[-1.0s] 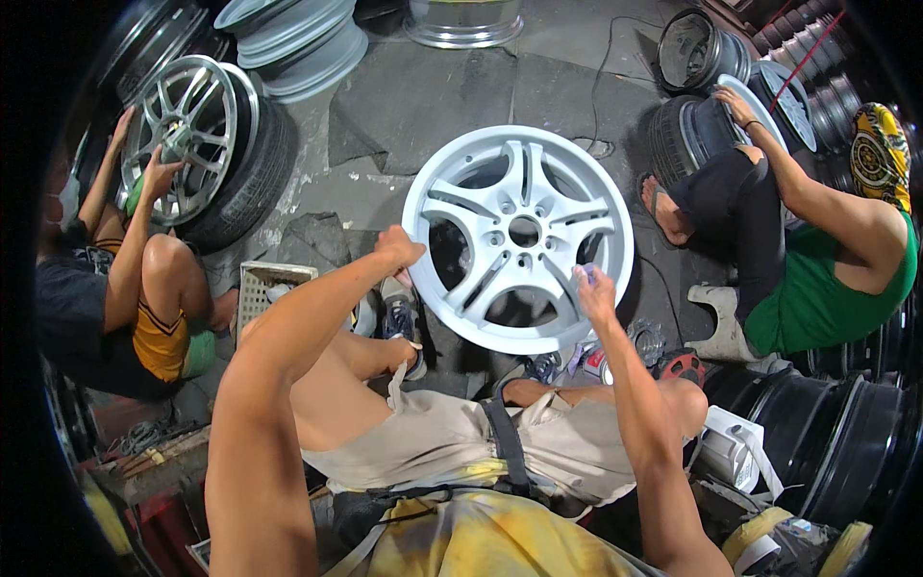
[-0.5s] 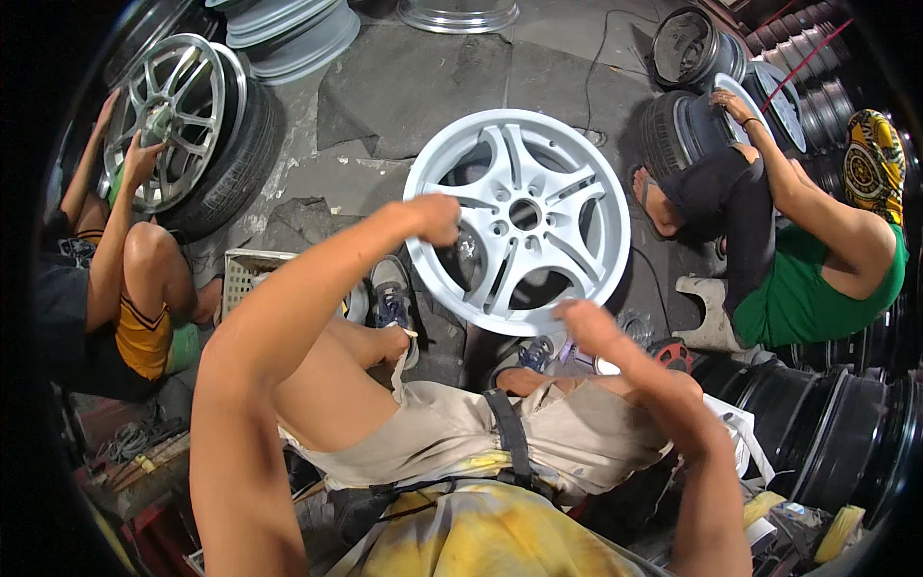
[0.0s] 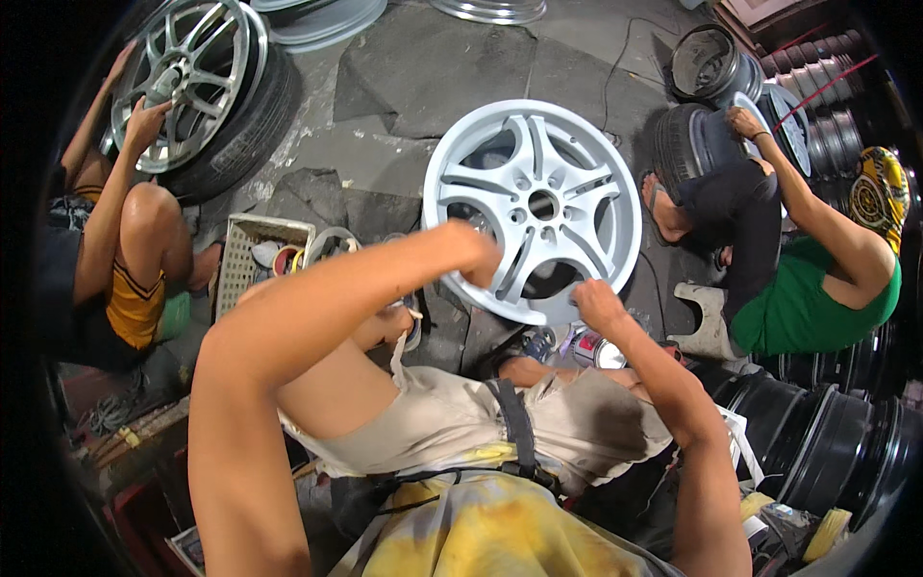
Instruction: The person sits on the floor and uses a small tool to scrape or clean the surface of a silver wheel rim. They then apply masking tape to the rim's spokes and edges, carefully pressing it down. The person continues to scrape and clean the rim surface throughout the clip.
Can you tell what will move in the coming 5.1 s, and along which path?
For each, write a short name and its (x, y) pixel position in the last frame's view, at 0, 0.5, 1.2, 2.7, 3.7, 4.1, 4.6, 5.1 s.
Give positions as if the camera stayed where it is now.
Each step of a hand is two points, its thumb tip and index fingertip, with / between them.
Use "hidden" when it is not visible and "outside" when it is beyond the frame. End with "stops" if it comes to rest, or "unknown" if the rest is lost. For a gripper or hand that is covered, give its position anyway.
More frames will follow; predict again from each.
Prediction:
small piece of sandpaper: (575, 294) (526, 293) (531, 301) (552, 315) (486, 275) (551, 302) (538, 304) (609, 253)
left hand: (473, 282)/(472, 274) (499, 186)/(491, 173) (479, 175)/(470, 163) (456, 163)/(448, 155) (458, 201)/(450, 191) (435, 289)/(444, 273) (429, 229)/(436, 217) (429, 220)/(413, 216)
right hand: (583, 302)/(573, 301) (534, 296)/(523, 289) (545, 308)/(532, 300) (560, 332)/(549, 310) (493, 284)/(490, 278) (562, 307)/(558, 304) (556, 305)/(552, 303) (612, 252)/(604, 242)

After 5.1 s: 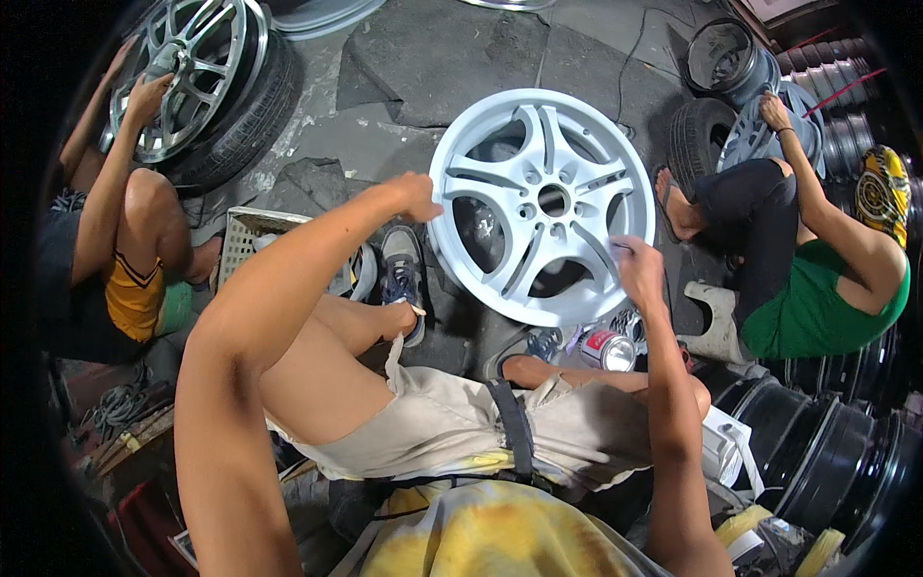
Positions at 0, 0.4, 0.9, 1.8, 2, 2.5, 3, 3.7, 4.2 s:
small piece of sandpaper: (619, 251) (609, 243) (549, 289) (575, 296) (538, 296) (589, 291) (547, 306) (583, 311) (557, 302)
left hand: (432, 213)/(415, 209) (442, 218)/(429, 220) (459, 164)/(463, 147) (452, 223)/(452, 220) (454, 177)/(457, 174) (443, 165)/(441, 163) (432, 158)/(429, 156) (430, 162)/(426, 159) (443, 239)/(451, 228)
right hand: (622, 250)/(615, 240) (607, 237)/(603, 238) (563, 308)/(550, 296) (582, 302)/(572, 299) (546, 297)/(539, 298) (584, 301)/(578, 302) (557, 311)/(549, 311) (591, 320)/(580, 310) (562, 310)/(560, 311)

